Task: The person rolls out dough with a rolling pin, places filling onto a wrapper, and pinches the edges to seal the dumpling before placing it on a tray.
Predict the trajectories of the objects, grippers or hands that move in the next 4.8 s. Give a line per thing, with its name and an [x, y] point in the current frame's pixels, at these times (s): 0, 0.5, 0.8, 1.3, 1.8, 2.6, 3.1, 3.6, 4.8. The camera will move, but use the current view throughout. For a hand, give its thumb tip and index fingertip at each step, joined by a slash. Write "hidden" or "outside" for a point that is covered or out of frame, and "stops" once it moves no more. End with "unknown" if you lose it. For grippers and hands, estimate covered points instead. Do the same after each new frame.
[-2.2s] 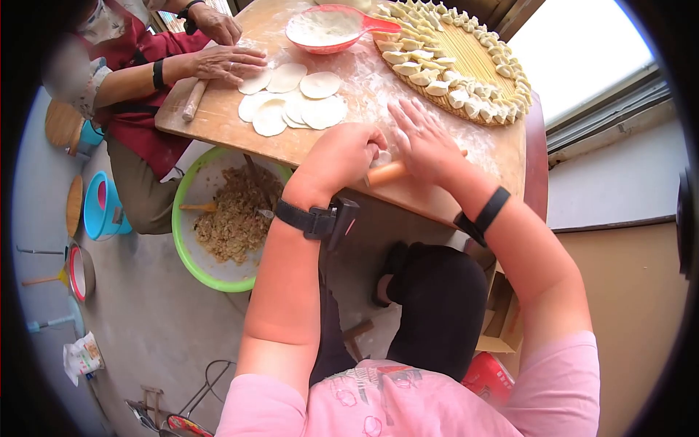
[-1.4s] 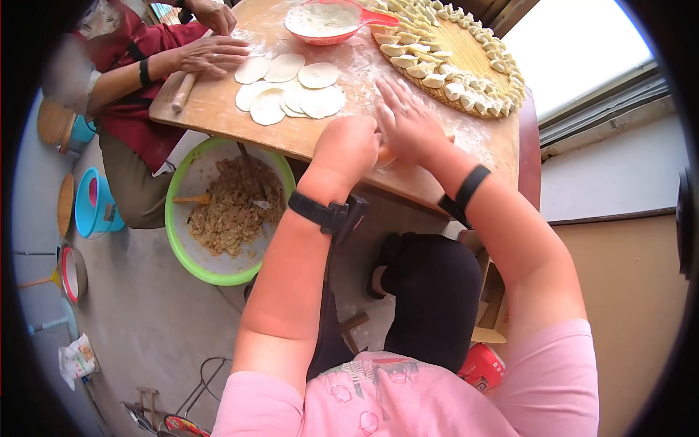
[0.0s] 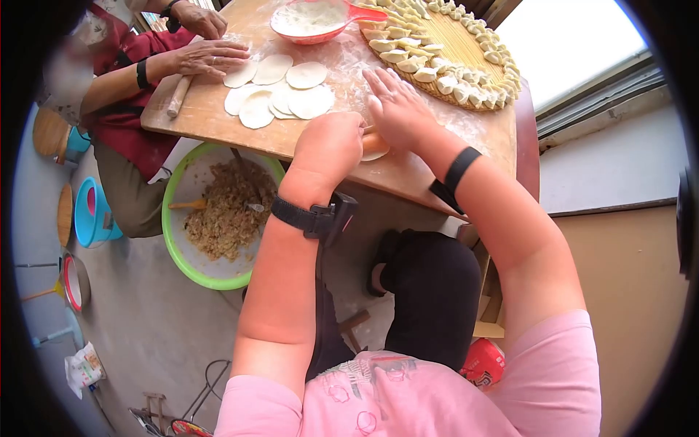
smooth wooden rolling pin: [382, 140] [377, 139] [392, 169] [389, 165] [386, 164] [375, 141] [399, 98] [413, 90] [413, 90]
round dumpling wrapper: [371, 151] [366, 151] [361, 140] [360, 137] [356, 140] [356, 140] [315, 98] [296, 106] [176, 233]
left hand: [360, 133]/[356, 132] [354, 134]/[351, 130] [354, 127]/[349, 126] [350, 124]/[347, 120] [348, 125]/[341, 125] [348, 133]/[342, 134] [284, 89]/[308, 79] [287, 97]/[284, 83] [156, 233]/[162, 218]
right hand: [374, 101]/[371, 73] [372, 107]/[364, 80] [394, 153]/[385, 120] [384, 145]/[379, 115] [385, 143]/[377, 114] [366, 112]/[360, 95] [407, 100]/[409, 80] [350, 145]/[348, 129] [265, 207]/[261, 204]

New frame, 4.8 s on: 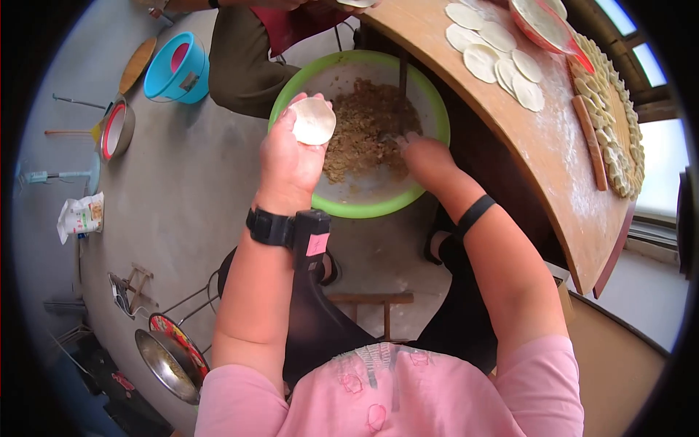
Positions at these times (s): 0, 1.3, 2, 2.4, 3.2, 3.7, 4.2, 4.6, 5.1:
round dumpling wrapper: [312, 120] [282, 157] [276, 159] [288, 160] [294, 152] [296, 150] stops
metal spoon: [400, 142] [377, 168] [350, 187] [331, 155] [315, 141] [325, 134] [329, 137] [337, 149] [346, 134]
left hand: [287, 107]/[302, 94] [260, 146]/[276, 130] [257, 150]/[272, 137] [264, 153]/[282, 139] [253, 151]/[291, 130] [251, 149]/[292, 127] [250, 144]/[292, 127] stops
right hand: [411, 151]/[405, 146] [401, 177]/[393, 172] [375, 189]/[362, 184] [364, 166]/[347, 161] [359, 161]/[329, 144] [364, 162]/[338, 143] [375, 157]/[349, 141] [383, 158]/[355, 149] [393, 148]/[365, 136]

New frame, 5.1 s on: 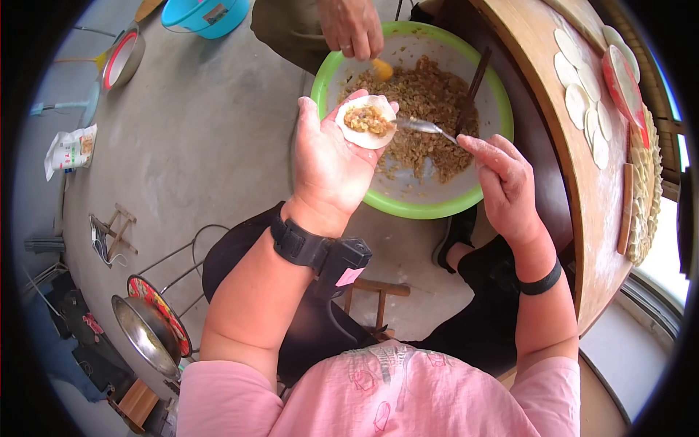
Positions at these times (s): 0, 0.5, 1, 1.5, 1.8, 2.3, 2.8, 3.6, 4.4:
round dumpling wrapper: [366, 121] [380, 127] [399, 141] [397, 136] [392, 131] [361, 111] [390, 124] [436, 164] [441, 171]
metal spoon: [436, 129] [422, 133] [430, 146] [431, 137] [424, 137] [452, 101] [455, 149] stops
left hand: [303, 97]/[369, 91] [313, 98]/[383, 97] [331, 94]/[411, 108] [321, 95]/[402, 98] [317, 93]/[396, 93] [304, 93]/[367, 83] [340, 90]/[395, 97] [432, 155]/[458, 142] [455, 166]/[468, 124]
right hand: [482, 165]/[460, 142] [468, 166]/[449, 144] [481, 165]/[461, 152] [480, 162]/[460, 142] [473, 165]/[451, 147] [488, 142]/[472, 117] [441, 146]/[436, 126] [453, 161]/[453, 146] [457, 165]/[461, 160]

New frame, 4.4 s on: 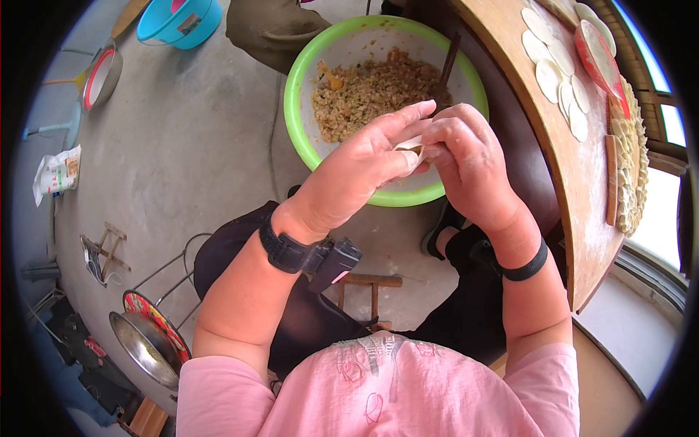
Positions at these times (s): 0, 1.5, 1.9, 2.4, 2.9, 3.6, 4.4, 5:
round dumpling wrapper: [411, 153] [413, 136] [420, 138] [409, 128] [410, 153] [409, 176] [411, 154] [583, 156]
left hand: [422, 146]/[434, 105] [389, 113]/[427, 115] [398, 114]/[428, 105] [377, 102]/[420, 105] [406, 113]/[438, 130] [402, 141]/[428, 149] [352, 95]/[421, 110] [428, 110]/[461, 132]
right hand: [427, 147]/[429, 140] [430, 134]/[426, 138] [426, 120]/[420, 132] [437, 106]/[385, 138] [420, 125]/[393, 167] [414, 143]/[375, 147] [434, 148]/[425, 118] [592, 161]/[589, 161]

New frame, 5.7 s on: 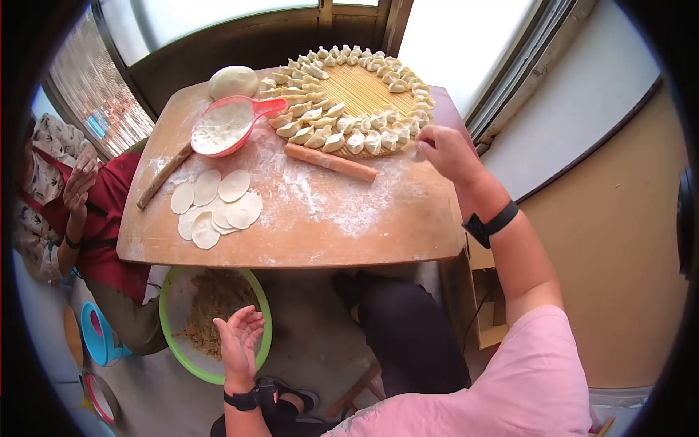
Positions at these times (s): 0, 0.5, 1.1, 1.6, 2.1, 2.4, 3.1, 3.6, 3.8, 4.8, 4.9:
round dumpling wrapper: [422, 150] [401, 102] [400, 104] hidden hidden hidden hidden hidden hidden hidden hidden
metal spoon: [237, 316] [237, 316] [237, 316] [237, 316] [237, 316] [237, 316] [225, 319] [222, 338] [236, 330] [250, 334] [250, 339]
round dumpling wrapper: [234, 186] [234, 186] [234, 186] [234, 186] [228, 187] [236, 178] [196, 359] [186, 360] [186, 362] [190, 356] [190, 356]
left hand: [213, 316]/[251, 309] [221, 304]/[255, 301] [221, 304]/[255, 301] [212, 313]/[248, 305] [191, 346]/[225, 335] [181, 355]/[207, 342] [180, 362]/[181, 351] [173, 366]/[176, 352] [174, 367]/[176, 353] [177, 361]/[180, 348] [177, 361]/[180, 349]
right hand: [419, 143]/[419, 142] [404, 96]/[406, 96] [402, 100]/[403, 100] [356, 127]/[355, 125] [232, 200]/[231, 196] [231, 170]/[234, 170] [240, 319]/[233, 312] [234, 331]/[229, 331] [247, 324]/[246, 323] [258, 321]/[256, 325] [258, 327]/[257, 329]

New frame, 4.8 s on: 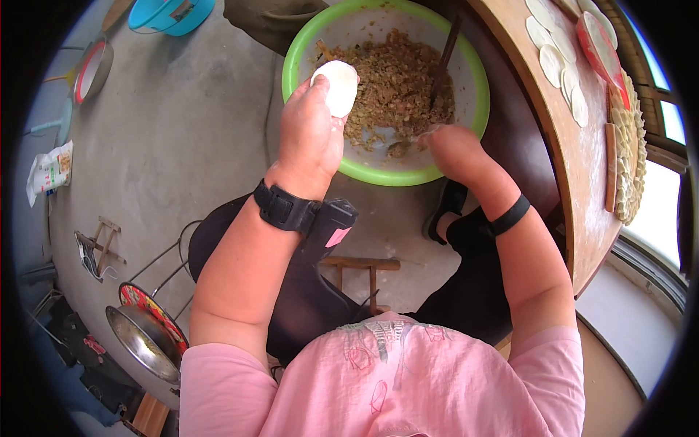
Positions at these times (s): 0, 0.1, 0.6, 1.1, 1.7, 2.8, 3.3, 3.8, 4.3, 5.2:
metal spoon: [411, 145] [407, 149] [379, 140] [387, 85] [383, 89] [380, 153] [382, 78] [382, 81] [394, 82] hidden
round dumpling wrapper: [335, 88] [335, 87] [306, 84] [357, 96] [348, 93] [321, 83] [354, 90] [350, 88] [361, 93] [375, 86]
left hand: [321, 74]/[339, 66] [321, 74]/[335, 67] [290, 74]/[304, 63] [310, 70]/[367, 67] [290, 74]/[353, 63] [281, 65]/[324, 59] [294, 65]/[358, 63] [287, 68]/[356, 61] [295, 67]/[366, 64] [324, 60]/[390, 58]
right hand: [440, 149]/[424, 145] [438, 154]/[422, 150] [410, 146]/[391, 142] [432, 111]/[408, 91] [429, 111]/[403, 92] [410, 159]/[392, 152] [426, 104]/[405, 85] [424, 112]/[404, 91] [431, 112]/[410, 92] [402, 124]/[394, 114]

